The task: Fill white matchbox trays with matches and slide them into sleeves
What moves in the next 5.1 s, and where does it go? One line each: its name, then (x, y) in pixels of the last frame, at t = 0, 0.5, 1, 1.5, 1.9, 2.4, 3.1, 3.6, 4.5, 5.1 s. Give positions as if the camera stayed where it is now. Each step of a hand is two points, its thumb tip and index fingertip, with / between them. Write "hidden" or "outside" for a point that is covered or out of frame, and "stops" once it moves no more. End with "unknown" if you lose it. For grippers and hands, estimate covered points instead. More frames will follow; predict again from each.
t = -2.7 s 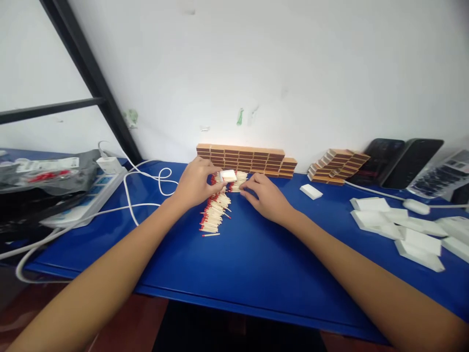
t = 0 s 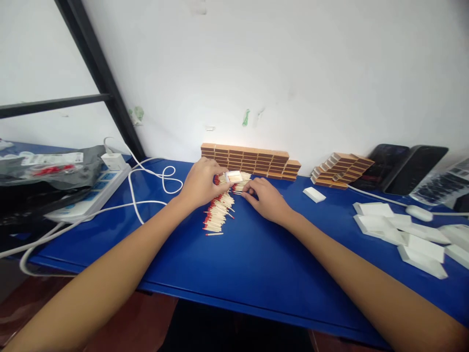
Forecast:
white matchbox tray: (234, 177) (237, 183) (244, 188) (233, 175) (233, 179) (231, 179) (247, 192) (236, 180) stops
pinch of red-tipped matches: hidden hidden hidden hidden hidden hidden hidden (242, 196) (242, 207) (243, 209)
left hand: (231, 183)/(228, 179) (233, 191)/(233, 182) (243, 194)/(241, 186) (230, 182)/(228, 176) (231, 184)/(228, 180) (231, 184)/(227, 181) (245, 198)/(243, 192) (234, 186)/(233, 177) stops
right hand: (242, 194)/(244, 195) (255, 185)/(256, 189) (252, 186)/(253, 187) (245, 193)/(244, 194) (248, 196)/(248, 197) (249, 198)/(250, 203) (256, 191)/(255, 194) (253, 196)/(247, 194) (247, 203)/(247, 207) (252, 203)/(253, 211)

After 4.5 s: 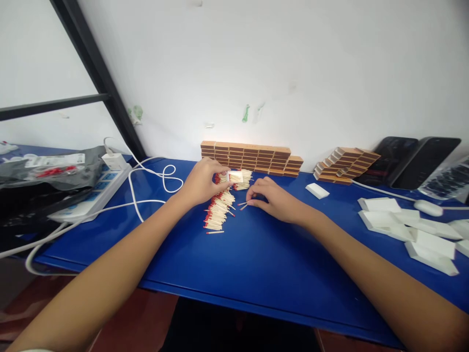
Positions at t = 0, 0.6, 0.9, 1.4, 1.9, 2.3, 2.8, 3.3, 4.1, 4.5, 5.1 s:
white matchbox tray: (235, 177) (235, 180) (238, 181) (248, 191) (234, 175) (234, 175) (235, 180) (247, 186) (239, 180) (239, 180) (246, 188)
pinch of red-tipped matches: (243, 204) (244, 206) (252, 191) (248, 189) hidden hidden hidden hidden hidden hidden hidden
pinch of red-tipped matches: hidden hidden hidden hidden hidden hidden hidden hidden (254, 199) (256, 208) (248, 186)
left hand: (233, 183)/(232, 176) (233, 185)/(232, 177) (235, 187)/(235, 180) (248, 198)/(246, 190) (232, 182)/(229, 177) (232, 180)/(228, 177) (232, 184)/(230, 182) (244, 194)/(243, 185) (239, 186)/(234, 183) (238, 186)/(234, 182) (245, 195)/(242, 185)
right hand: (248, 201)/(248, 204) (253, 201)/(254, 209) (260, 189)/(262, 196) (256, 190)/(255, 195) (248, 191)/(248, 190) (248, 191)/(250, 194) (258, 191)/(259, 194) (256, 187)/(257, 191) (259, 195)/(262, 200) (261, 207)/(262, 208) (257, 187)/(259, 191)

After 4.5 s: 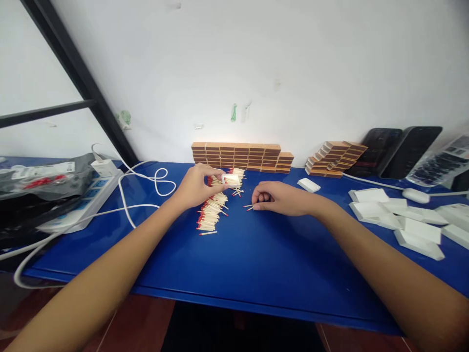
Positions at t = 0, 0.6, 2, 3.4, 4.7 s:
white matchbox tray: (230, 180) (238, 187) (230, 180) (241, 188) (228, 176)
pinch of red-tipped matches: (249, 206) (240, 185) hidden hidden hidden
left hand: (229, 185)/(225, 182) (236, 194)/(234, 184) (230, 185)/(226, 181) (239, 195)/(236, 187) (228, 181)/(224, 178)
right hand: (253, 205)/(255, 206) (248, 186)/(250, 189) (249, 194)/(251, 198) (250, 187)/(252, 191) (245, 189)/(243, 192)

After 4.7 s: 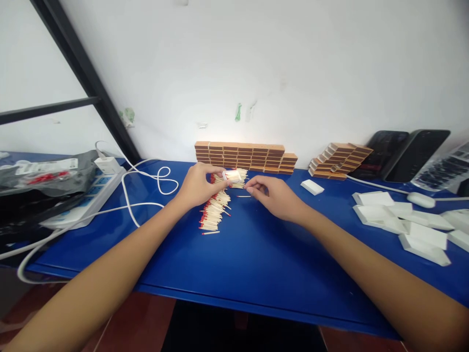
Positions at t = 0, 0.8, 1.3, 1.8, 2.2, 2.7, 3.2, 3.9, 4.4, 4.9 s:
white matchbox tray: (232, 176) (230, 174) (231, 180) (246, 190) (233, 176) (228, 172) (234, 181) (246, 189) (234, 176) (232, 176)
pinch of red-tipped matches: (244, 197) (243, 198) (246, 199) (248, 186) hidden hidden hidden hidden hidden hidden
left hand: (231, 181)/(227, 177) (230, 180)/(226, 178) (231, 184)/(227, 177) (244, 197)/(241, 190) (233, 181)/(229, 177) (228, 176)/(224, 174) (235, 186)/(230, 183) (243, 195)/(242, 185) (234, 181)/(230, 175) (233, 180)/(229, 174)
right hand: (248, 188)/(246, 192) (247, 197)/(249, 200) (251, 194)/(253, 200) (251, 185)/(251, 189) (249, 182)/(248, 184) (244, 191)/(246, 195) (253, 185)/(254, 189) (253, 183)/(252, 186) (246, 193)/(248, 193) (245, 195)/(248, 198)

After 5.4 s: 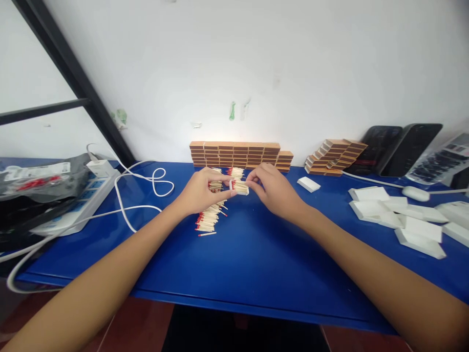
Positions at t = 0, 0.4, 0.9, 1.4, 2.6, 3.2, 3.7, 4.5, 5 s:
white matchbox tray: (239, 188) (237, 184) (226, 174) (226, 173) (238, 183) (222, 172) (229, 179) (238, 184) (225, 174)
left hand: (237, 193)/(235, 184) (236, 189)/(232, 183) (228, 177)/(222, 176) (226, 178)/(223, 171) (237, 190)/(234, 182) (223, 175)/(217, 176) (228, 184)/(223, 182) (236, 189)/(235, 182) (227, 177)/(222, 176)
right hand: (249, 182)/(249, 185) (249, 179)/(249, 184) (240, 191)/(233, 186) (239, 190)/(238, 190) (245, 181)/(246, 184) (237, 188)/(239, 191) (248, 187)/(250, 191) (250, 180)/(248, 184) (243, 191)/(245, 193)

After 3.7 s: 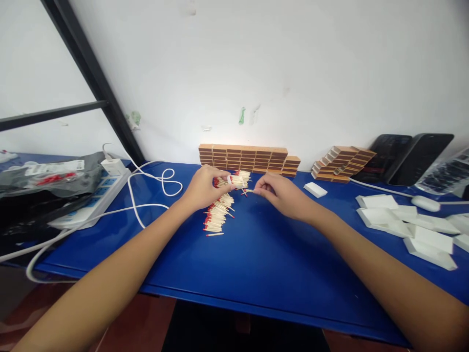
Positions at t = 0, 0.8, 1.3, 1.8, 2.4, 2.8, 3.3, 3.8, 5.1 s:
white matchbox tray: (237, 181) (245, 187) (233, 176) (234, 177) (235, 176) (234, 176) (234, 177) (235, 177) (245, 186)
pinch of red-tipped matches: hidden hidden (242, 195) (246, 197) (241, 204) (240, 207) (246, 202) (248, 197) (246, 183)
left hand: (236, 186)/(231, 185) (244, 191)/(242, 184) (235, 179)/(230, 178) (235, 180)/(229, 181) (233, 181)/(230, 176) (234, 180)/(230, 178) (235, 181)/(231, 179) (234, 181)/(232, 175) (243, 189)/(243, 184)
right hand: (255, 190)/(257, 194) (258, 183)/(256, 187) (250, 194)/(251, 196) (255, 197)/(257, 201) (243, 199)/(248, 208) (248, 203)/(236, 210) (249, 200)/(252, 204) (251, 197)/(254, 199) (254, 184)/(250, 188)

